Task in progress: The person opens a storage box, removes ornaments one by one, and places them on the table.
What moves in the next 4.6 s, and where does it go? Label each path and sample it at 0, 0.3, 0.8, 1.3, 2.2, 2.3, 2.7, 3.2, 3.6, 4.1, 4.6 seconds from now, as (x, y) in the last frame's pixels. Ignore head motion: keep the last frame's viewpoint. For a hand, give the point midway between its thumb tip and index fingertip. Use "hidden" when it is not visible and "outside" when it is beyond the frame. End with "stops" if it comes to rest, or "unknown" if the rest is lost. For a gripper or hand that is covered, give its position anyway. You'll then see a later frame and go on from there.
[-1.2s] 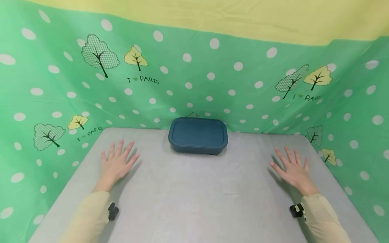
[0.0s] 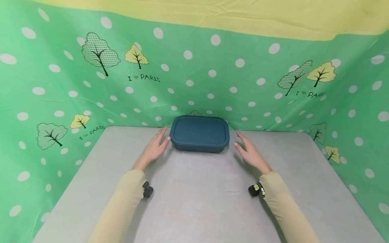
blue box lid: (199, 131) (199, 131) (199, 131) (200, 131) (200, 128) (200, 128) (201, 129) (199, 133) (199, 140) (199, 148) (199, 158)
left hand: (164, 132) (168, 130) (170, 130) (171, 131) (170, 130) (170, 130) (168, 132) (166, 136) (166, 142) (164, 149) (163, 154)
right hand: (235, 138) (230, 135) (227, 133) (227, 132) (228, 131) (228, 131) (229, 132) (229, 136) (230, 142) (230, 151) (230, 158)

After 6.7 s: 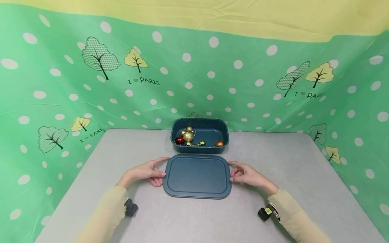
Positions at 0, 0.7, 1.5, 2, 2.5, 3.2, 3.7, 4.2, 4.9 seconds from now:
left hand: (164, 167) (160, 153) (166, 139) (172, 132) (176, 134) stops
right hand: (228, 172) (231, 162) (232, 152) (228, 148) (222, 142) (208, 135) (194, 136) (190, 135) (185, 137)

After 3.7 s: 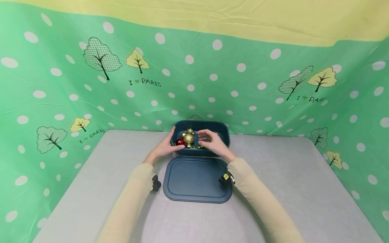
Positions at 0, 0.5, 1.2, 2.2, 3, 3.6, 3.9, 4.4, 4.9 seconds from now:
large gold ball ornament: (189, 138) (189, 138) (188, 140) (192, 136) (207, 136) (224, 138) (232, 140) (244, 143) (249, 148)
right hand: (195, 138) (191, 137) (186, 139) (191, 135) (207, 134) (226, 136) (235, 138) (245, 141) (251, 146)

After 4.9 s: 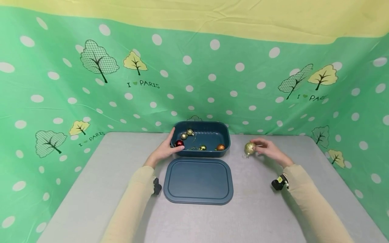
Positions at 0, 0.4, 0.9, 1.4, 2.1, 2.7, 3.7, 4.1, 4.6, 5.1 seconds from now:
right hand: (251, 146) (253, 146) (250, 148) (251, 141) (230, 141) (213, 140) (199, 142) (197, 146) (197, 148) (197, 144)

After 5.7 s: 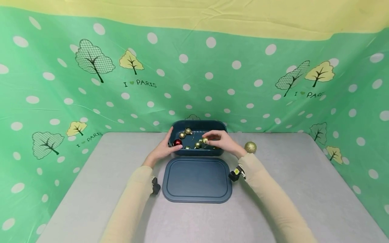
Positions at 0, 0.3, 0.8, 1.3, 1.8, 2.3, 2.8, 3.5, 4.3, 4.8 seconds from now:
small shiny gold ball ornament: (205, 140) (210, 141) (222, 144) (234, 146) (249, 150) (261, 153) (260, 151) stops
right hand: (202, 140) (207, 141) (221, 144) (234, 145) (251, 150) (262, 153) (261, 149) (258, 148) (264, 143) (247, 144)

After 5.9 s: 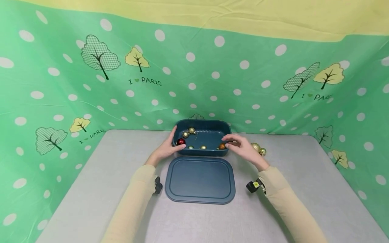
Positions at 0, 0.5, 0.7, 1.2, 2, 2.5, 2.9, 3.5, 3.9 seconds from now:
orange ball ornament: (223, 146) (223, 146) (223, 146) (220, 147) (203, 148) (200, 145) (204, 141) (213, 144) (222, 151)
right hand: (222, 143) (215, 135) (212, 135) (206, 137) (199, 147) (198, 144) (202, 140) (212, 143) (222, 149)

